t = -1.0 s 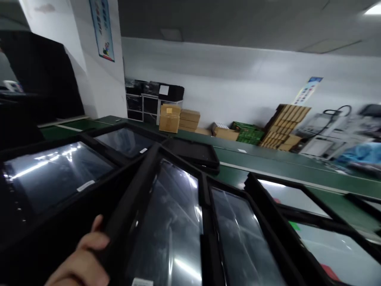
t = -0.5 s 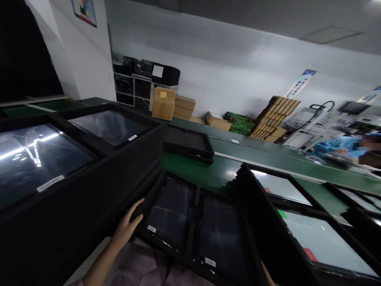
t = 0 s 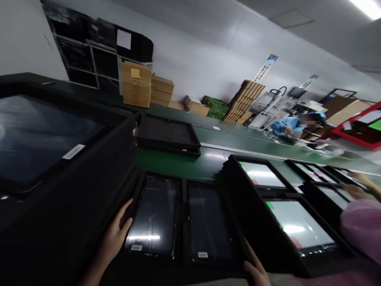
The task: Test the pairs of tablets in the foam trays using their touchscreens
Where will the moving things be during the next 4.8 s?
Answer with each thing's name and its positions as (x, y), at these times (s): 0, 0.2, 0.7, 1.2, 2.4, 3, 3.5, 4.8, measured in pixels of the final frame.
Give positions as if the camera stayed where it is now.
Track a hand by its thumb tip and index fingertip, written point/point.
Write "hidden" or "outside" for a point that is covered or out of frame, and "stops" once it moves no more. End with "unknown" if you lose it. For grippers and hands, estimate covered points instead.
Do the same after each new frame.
black foam tray with two tablets: (183, 224) (190, 216) (192, 206) stops
left hand: (129, 215)/(131, 201) (137, 210)/(136, 198) (180, 183)/(179, 169) (180, 182)/(180, 169) (181, 181)/(181, 170) (181, 181)/(181, 169) (183, 179)/(181, 170) (153, 200)/(142, 183)
right hand: (246, 256)/(239, 236) (238, 235)/(235, 219) (215, 189)/(215, 188) (219, 187)/(216, 188) (221, 187)/(218, 188) (220, 187)/(219, 185) (221, 187)/(219, 185) (228, 202)/(232, 196)

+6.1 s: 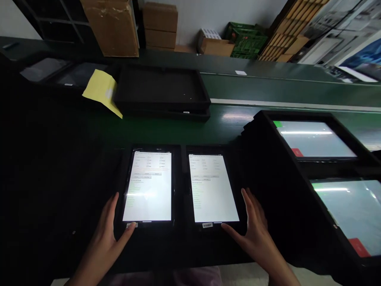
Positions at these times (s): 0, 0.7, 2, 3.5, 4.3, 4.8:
left hand: (131, 218)/(115, 194) (141, 216)/(123, 189) (128, 198)/(118, 182) (120, 186)/(119, 180) (130, 204)/(117, 178) (129, 203)/(118, 177)
right hand: (224, 219)/(244, 191) (229, 202)/(247, 190) (171, 183)/(172, 186) (180, 180)/(174, 175) (195, 208)/(185, 207) (215, 218)/(204, 218)

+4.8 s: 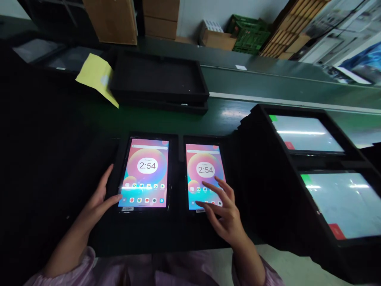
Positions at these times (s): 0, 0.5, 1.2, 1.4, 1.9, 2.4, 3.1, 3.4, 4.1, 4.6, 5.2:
left hand: (122, 190)/(112, 165) (125, 183)/(114, 160) (121, 173)/(115, 158) (120, 173)/(115, 159) (117, 170)/(114, 159) (116, 168)/(114, 159) (115, 169)/(113, 159) (115, 170)/(114, 159) (116, 171)/(114, 159) (117, 170)/(114, 159) (123, 163)/(121, 156)
right hand: (206, 205)/(197, 205) (213, 186)/(202, 185) (201, 202)/(192, 205) (203, 199)/(193, 204) (228, 177)/(218, 176) (226, 173)/(218, 171) (223, 172)/(217, 166) (215, 177)/(206, 176) (226, 173)/(218, 167) (223, 172)/(216, 167) (175, 168)/(169, 166)

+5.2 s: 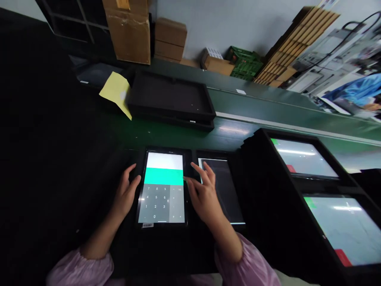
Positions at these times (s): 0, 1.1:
left hand: (140, 175)/(136, 166) (147, 183)/(138, 165)
right hand: (192, 183)/(184, 181) (166, 197)/(158, 191)

